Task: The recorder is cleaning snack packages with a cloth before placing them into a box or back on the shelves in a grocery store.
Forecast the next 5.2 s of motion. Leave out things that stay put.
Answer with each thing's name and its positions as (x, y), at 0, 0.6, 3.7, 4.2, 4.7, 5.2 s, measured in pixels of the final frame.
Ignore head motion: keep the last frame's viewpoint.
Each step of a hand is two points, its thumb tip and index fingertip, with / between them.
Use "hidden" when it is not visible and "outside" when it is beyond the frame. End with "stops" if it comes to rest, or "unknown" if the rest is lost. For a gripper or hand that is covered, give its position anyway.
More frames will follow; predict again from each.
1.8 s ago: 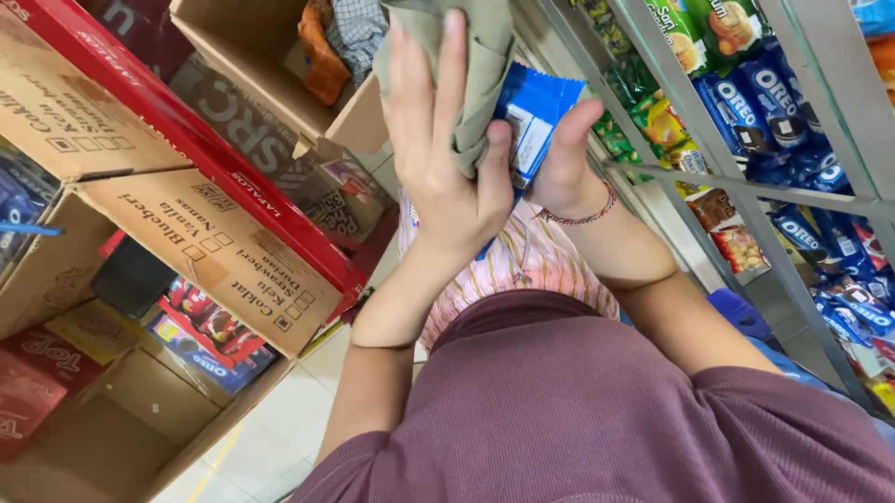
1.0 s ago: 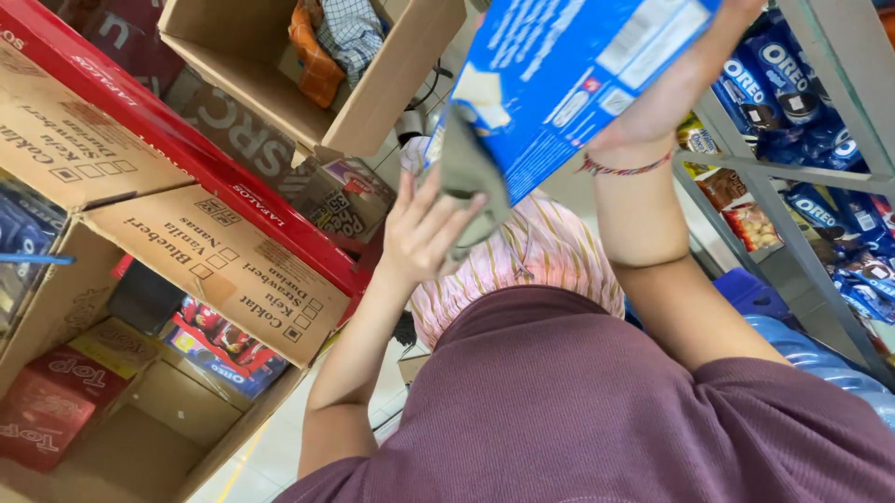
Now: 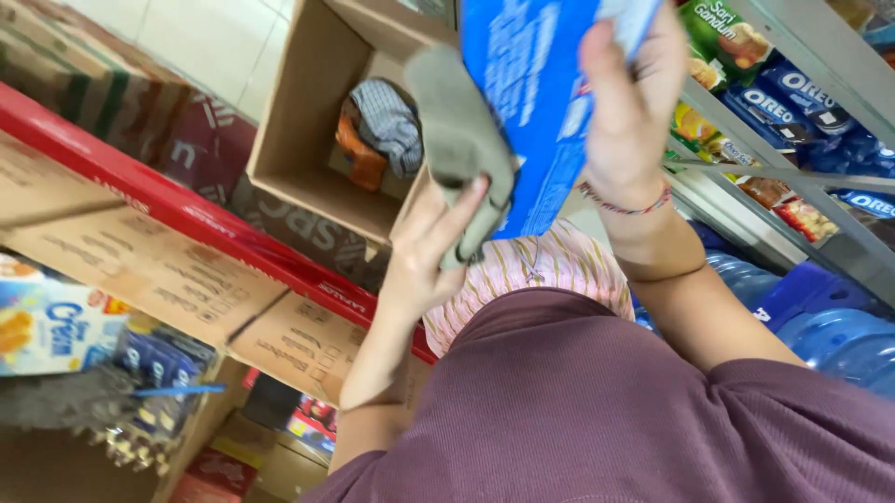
olive green cloth: (461, 147) (496, 192) hidden (402, 190) hidden hidden
blue Tango wafer pack: (545, 91) (641, 102) hidden hidden hidden hidden
blue Tango wafer pack: hidden hidden hidden hidden (417, 205) (454, 161)
orange plaid cloth: (359, 151) (359, 151) (359, 151) (359, 151) (393, 138) (441, 127)
left hand: (461, 232)/(479, 181) (506, 174)/(512, 165) unknown
right hand: (597, 29)/(596, 12) (730, 66)/(665, 14) unknown

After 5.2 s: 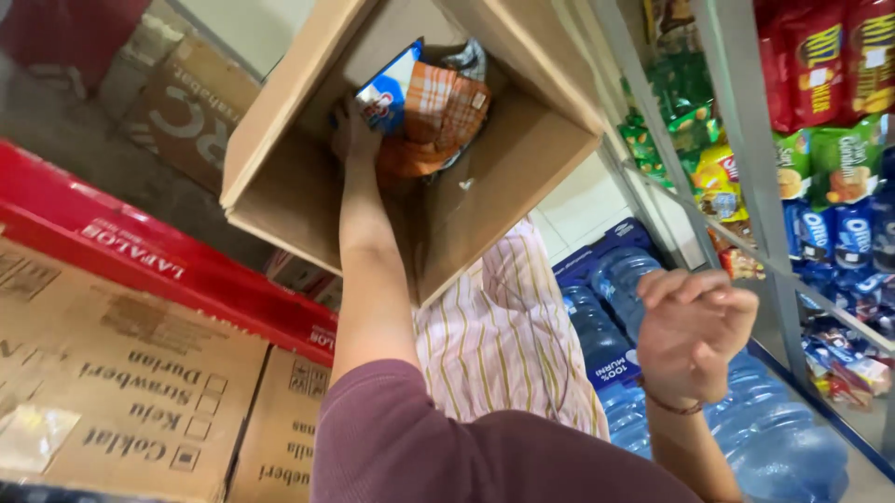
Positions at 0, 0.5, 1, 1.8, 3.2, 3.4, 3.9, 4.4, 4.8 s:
olive green cloth: hidden hidden (314, 158) outside outside outside outside outside outside
blue Tango wafer pack: (389, 91) (382, 91) (353, 77) outside outside outside outside outside outside
left hand: (381, 125)/(346, 94) (399, 126)/(358, 96) (359, 106)/(332, 107) outside outside outside outside/(406, 449) outside outside
right hand: (706, 351)/(717, 300) (691, 333)/(703, 283) (637, 287)/(644, 249) outside/(541, 437) outside outside outside outside outside

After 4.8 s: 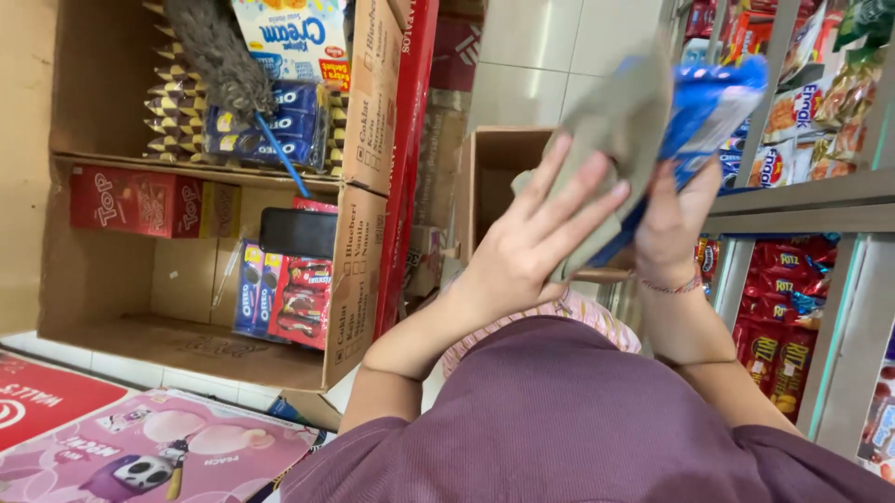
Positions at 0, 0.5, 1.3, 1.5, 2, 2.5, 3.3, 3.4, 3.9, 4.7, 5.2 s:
olive green cloth: (608, 147) (505, 165) (688, 159) (708, 169) (575, 118) (562, 61) stops
blue Tango wafer pack: (692, 133) (631, 149) (589, 87) (653, 106) (760, 170) (729, 207) (780, 195) (788, 193) (811, 262) (692, 179) (677, 240)
orange plaid cloth: (631, 74) (631, 74) (631, 74) (631, 74) (631, 74) (579, 122) outside (887, 223) (855, 313) outside (788, 221)
left hand: (578, 245)/(614, 186) (503, 200)/(490, 128) (668, 206)/(692, 145) (655, 214)/(695, 168) (568, 132)/(570, 118) (533, 163)/(543, 143) (703, 247)/(751, 208) (680, 280)/(726, 258) (644, 320)/(681, 306) (694, 320)/(752, 280) (710, 175)/(731, 96)
right hand: (664, 156)/(674, 119) (619, 161)/(664, 123) (665, 189)/(617, 124) (753, 140)/(694, 99) (873, 184)/(840, 153) (800, 225)/(748, 177) (694, 237)/(674, 192) (703, 248)/(687, 199) (847, 295)/(814, 227) (712, 270)/(683, 233) (712, 252)/(683, 223)

